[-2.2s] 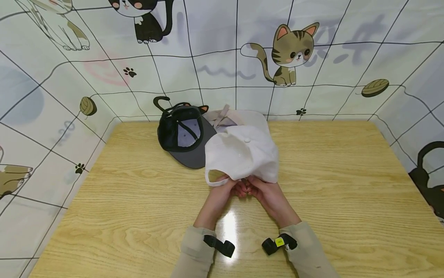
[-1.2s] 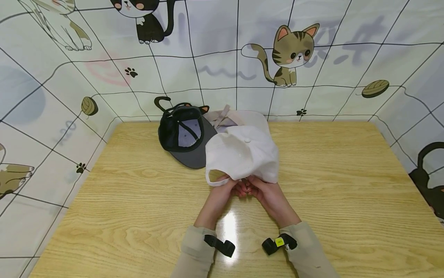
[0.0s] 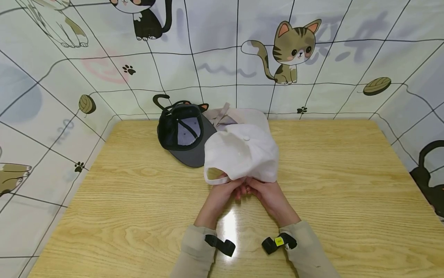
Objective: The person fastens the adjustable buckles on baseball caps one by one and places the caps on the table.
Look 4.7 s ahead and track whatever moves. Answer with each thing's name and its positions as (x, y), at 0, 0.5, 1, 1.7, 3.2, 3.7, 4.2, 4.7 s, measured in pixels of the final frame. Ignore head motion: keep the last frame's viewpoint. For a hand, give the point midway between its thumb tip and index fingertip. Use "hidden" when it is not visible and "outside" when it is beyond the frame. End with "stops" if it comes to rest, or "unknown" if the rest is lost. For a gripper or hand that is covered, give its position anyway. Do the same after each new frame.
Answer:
left hand: (248, 182) (243, 179) (240, 176) (241, 179) (243, 182) stops

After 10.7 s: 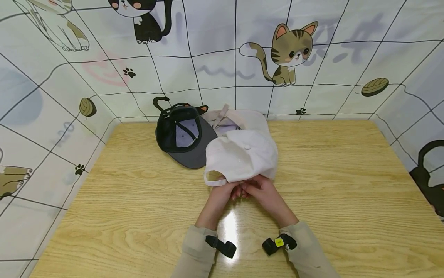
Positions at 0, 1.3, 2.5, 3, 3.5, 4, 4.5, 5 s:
white baseball cap: (242, 156) (243, 155) (242, 155) (242, 155) (243, 155) (243, 154) (245, 148) (247, 141)
left hand: (244, 184) (244, 182) (245, 183) (244, 183) (245, 182) (246, 180) (239, 167) (243, 164)
right hand: (244, 185) (245, 182) (245, 184) (246, 185) (245, 183) (247, 182) (253, 175) (257, 174)

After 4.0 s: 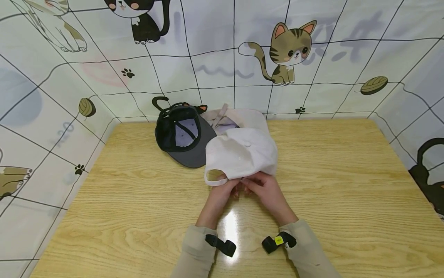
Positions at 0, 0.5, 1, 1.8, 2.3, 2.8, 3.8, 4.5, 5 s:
white baseball cap: (241, 154) (244, 147) (246, 140) (242, 139) (241, 140) (239, 140) (241, 140) (239, 142) (245, 146)
left hand: (244, 179) (238, 166) (242, 163) (255, 175) (250, 180) (250, 177) (254, 176) (247, 175) (256, 171)
right hand: (246, 182) (252, 175) (256, 173) (251, 179) (251, 181) (256, 184) (257, 174) (262, 169) (278, 154)

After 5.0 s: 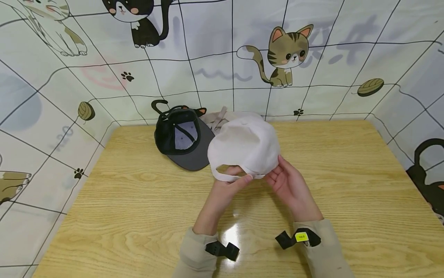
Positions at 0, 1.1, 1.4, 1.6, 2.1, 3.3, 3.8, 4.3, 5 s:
white baseball cap: (244, 148) (251, 146) (250, 147) (252, 151) (254, 155) (267, 158) (268, 160) stops
left hand: (256, 173) (238, 165) (237, 169) (234, 174) (236, 178) (253, 179) (256, 180) (259, 182) (261, 184)
right hand: (278, 156) (287, 157) (288, 156) (287, 155) (289, 156) (298, 151) (297, 153) (299, 153) (300, 154)

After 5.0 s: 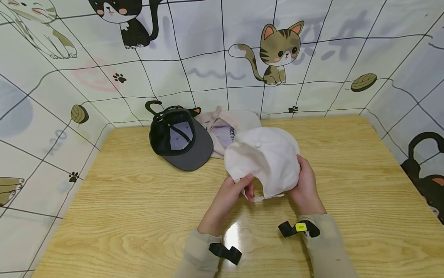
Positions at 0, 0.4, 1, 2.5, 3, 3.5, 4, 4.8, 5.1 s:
white baseball cap: (263, 160) (263, 160) (263, 160) (267, 160) (291, 166) (305, 165) (303, 157) (302, 151) (302, 151)
left hand: (255, 182) (257, 183) (256, 184) (241, 169) (253, 174) (271, 184) (272, 186) (227, 165) (212, 161)
right hand: (295, 151) (294, 152) (293, 152) (303, 158) (326, 155) (350, 157) (347, 158) (280, 145) (250, 157)

